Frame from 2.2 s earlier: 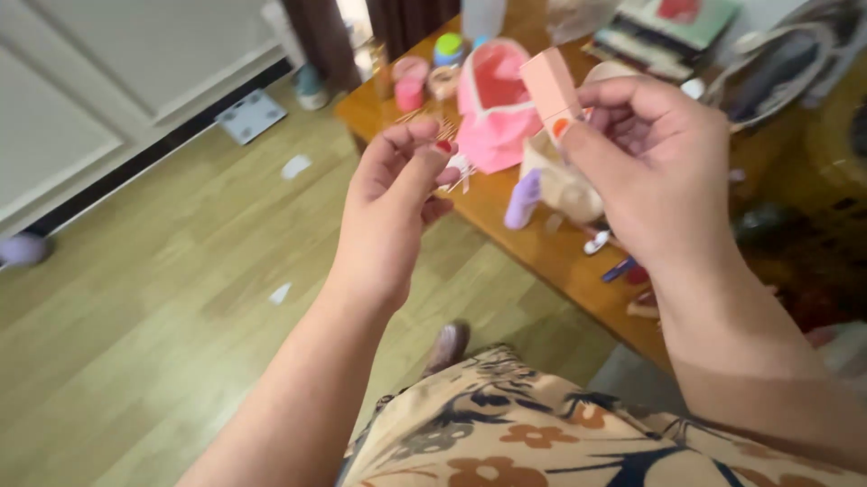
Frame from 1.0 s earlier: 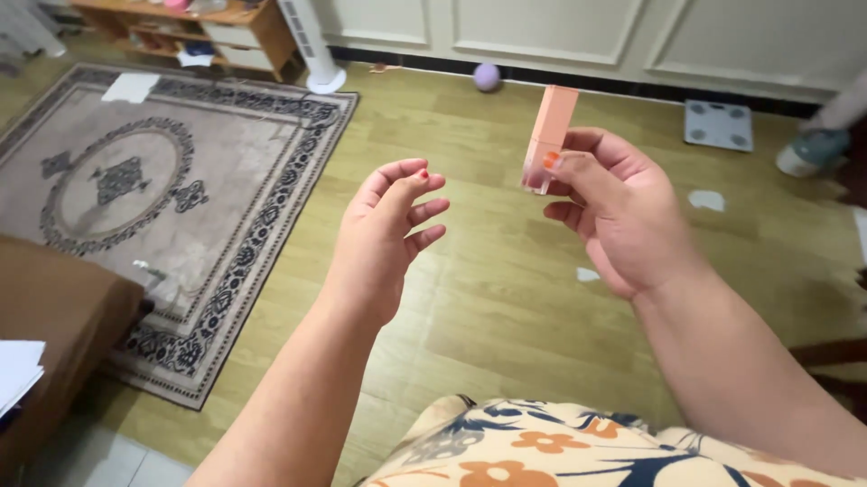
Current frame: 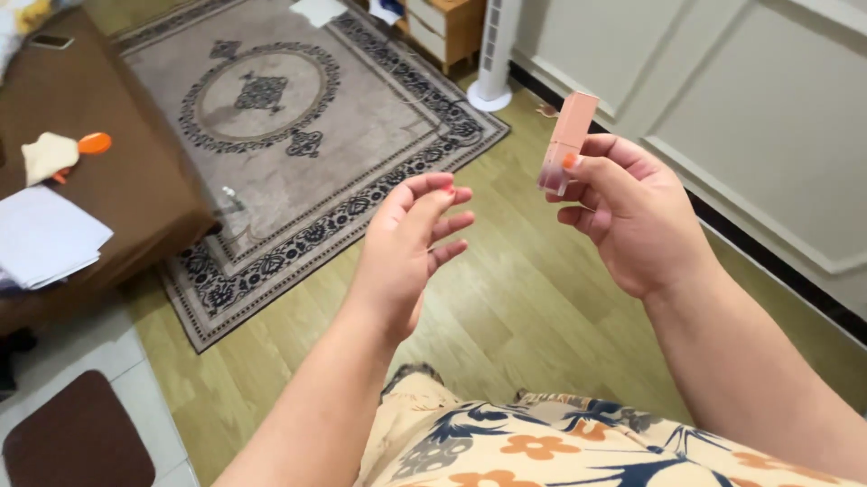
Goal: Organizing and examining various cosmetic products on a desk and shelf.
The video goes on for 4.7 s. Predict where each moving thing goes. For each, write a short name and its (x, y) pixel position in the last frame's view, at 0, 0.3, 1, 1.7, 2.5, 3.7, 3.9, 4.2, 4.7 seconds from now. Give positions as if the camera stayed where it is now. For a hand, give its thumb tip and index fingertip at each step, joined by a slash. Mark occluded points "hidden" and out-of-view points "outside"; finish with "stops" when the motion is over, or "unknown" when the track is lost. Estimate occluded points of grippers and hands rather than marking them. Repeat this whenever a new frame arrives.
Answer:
peach rectangular lip tint tube: (568, 143) (466, 59) outside outside outside outside outside outside outside
left hand: (443, 192)/(451, 182) (335, 116)/(345, 113) outside outside outside outside outside outside outside
right hand: (579, 160)/(567, 145) (477, 66)/(471, 65) outside outside outside outside outside outside outside

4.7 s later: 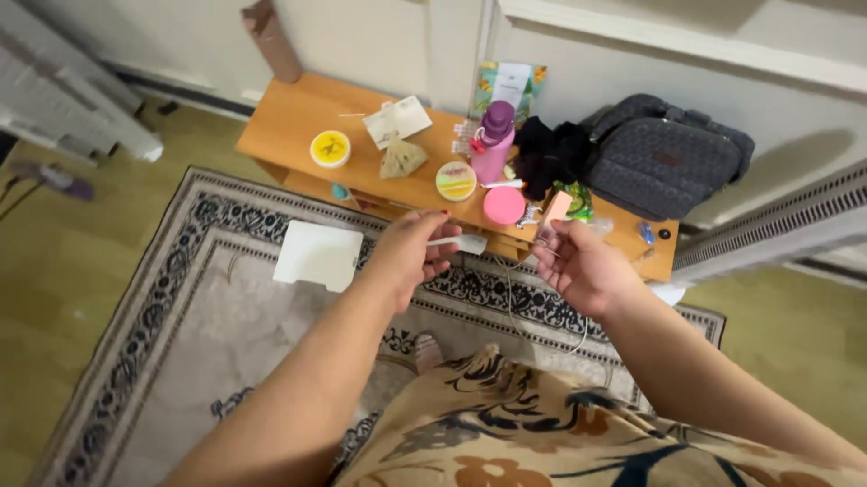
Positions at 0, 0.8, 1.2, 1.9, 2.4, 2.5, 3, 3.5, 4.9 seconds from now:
peach rectangular lip tint tube: (553, 219) (539, 182) (524, 204) (532, 181) (593, 161) (608, 175) (744, 429) outside outside
large round pink jar: (504, 206) (504, 206) (507, 207) (504, 205) (518, 192) (516, 197) (590, 307) outside outside
left hand: (439, 217)/(445, 221) (483, 169)/(490, 175) (497, 201)/(500, 200) (493, 203)/(478, 198) (495, 187)/(498, 188) (493, 190)/(497, 191) (571, 287)/(578, 304) outside outside
right hand: (563, 224)/(551, 228) (547, 184)/(540, 188) (527, 206)/(524, 209) (539, 186)/(533, 186) (607, 163)/(579, 160) (618, 179)/(589, 172) (754, 449)/(729, 418) outside outside

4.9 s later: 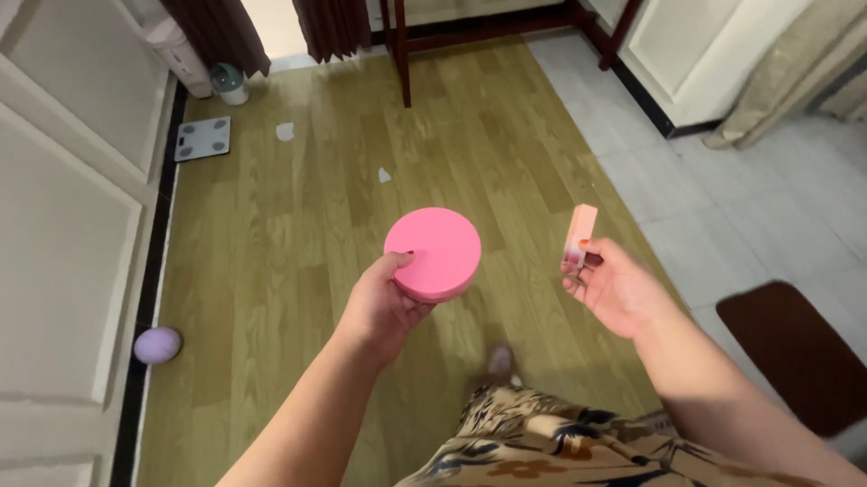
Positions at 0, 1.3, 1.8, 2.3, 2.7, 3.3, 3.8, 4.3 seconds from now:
peach rectangular lip tint tube: (578, 238) outside outside outside outside outside outside outside
large round pink jar: (432, 253) outside outside outside outside outside stops
left hand: (405, 256)/(425, 249) outside outside outside outside outside outside outside
right hand: (590, 243)/(578, 246) outside outside outside outside outside outside outside

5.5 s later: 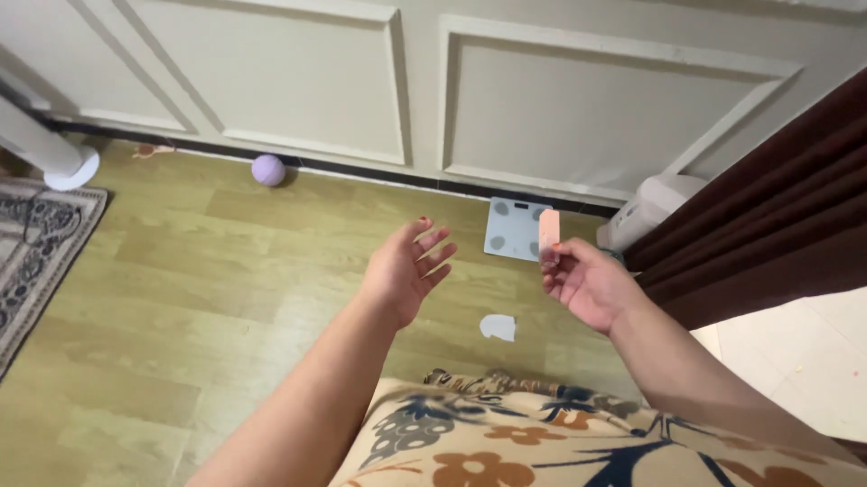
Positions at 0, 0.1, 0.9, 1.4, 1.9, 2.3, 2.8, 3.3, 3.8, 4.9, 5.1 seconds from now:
left hand: (421, 225)/(427, 222) (435, 226)/(440, 224) (497, 185)/(499, 187) (448, 169)/(455, 169) (56, 433)/(85, 400) outside outside unknown
right hand: (562, 248)/(556, 254) (572, 248)/(566, 254) (665, 232)/(652, 246) (533, 193)/(527, 199) (214, 322)/(208, 319) outside outside outside outside unknown

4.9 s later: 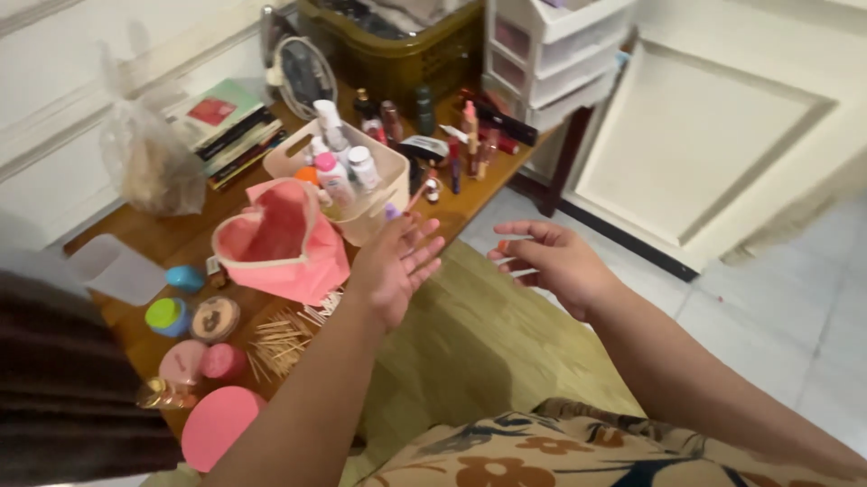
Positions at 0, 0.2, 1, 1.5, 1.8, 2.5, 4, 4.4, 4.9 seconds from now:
left hand: (402, 222)/(416, 221) (387, 220)/(404, 217) (421, 169)/(426, 167) (471, 173)/(468, 173) (465, 192)/(464, 192) (417, 203)/(420, 201) (522, 46)/(510, 51) (591, 3)/(584, 3) outside
right hand: (512, 246)/(500, 234) (486, 236)/(472, 226) (494, 163)/(476, 164) (533, 154)/(512, 155) (532, 173)/(516, 174) (481, 185)/(478, 197) outside outside outside

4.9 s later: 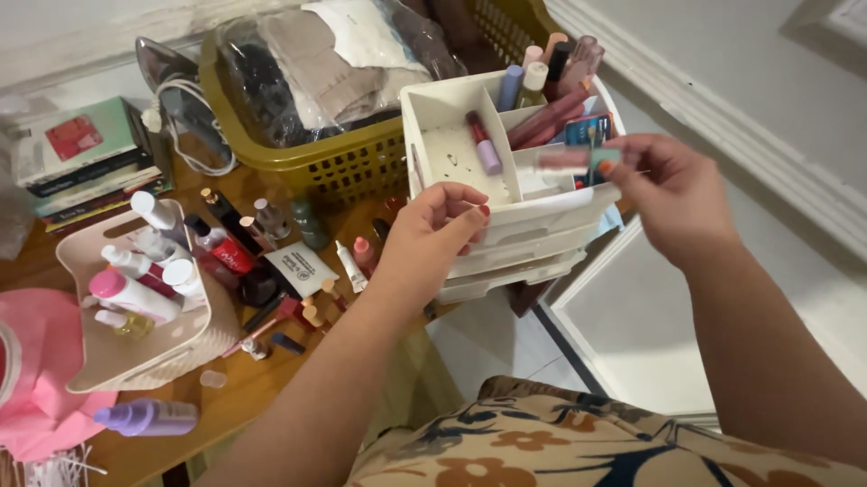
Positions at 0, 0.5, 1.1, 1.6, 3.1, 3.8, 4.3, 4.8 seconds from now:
clear lip gloss with teal cap: (578, 160) (575, 128) (538, 123) (500, 108) outside outside outside outside
left hand: (479, 214)/(483, 205) (538, 188)/(525, 137) (528, 182)/(508, 124) (493, 191)/(464, 137) outside unknown
right hand: (609, 168)/(603, 154) (637, 105)/(605, 139) (614, 89)/(582, 113) (554, 49)/(510, 66) outside unknown

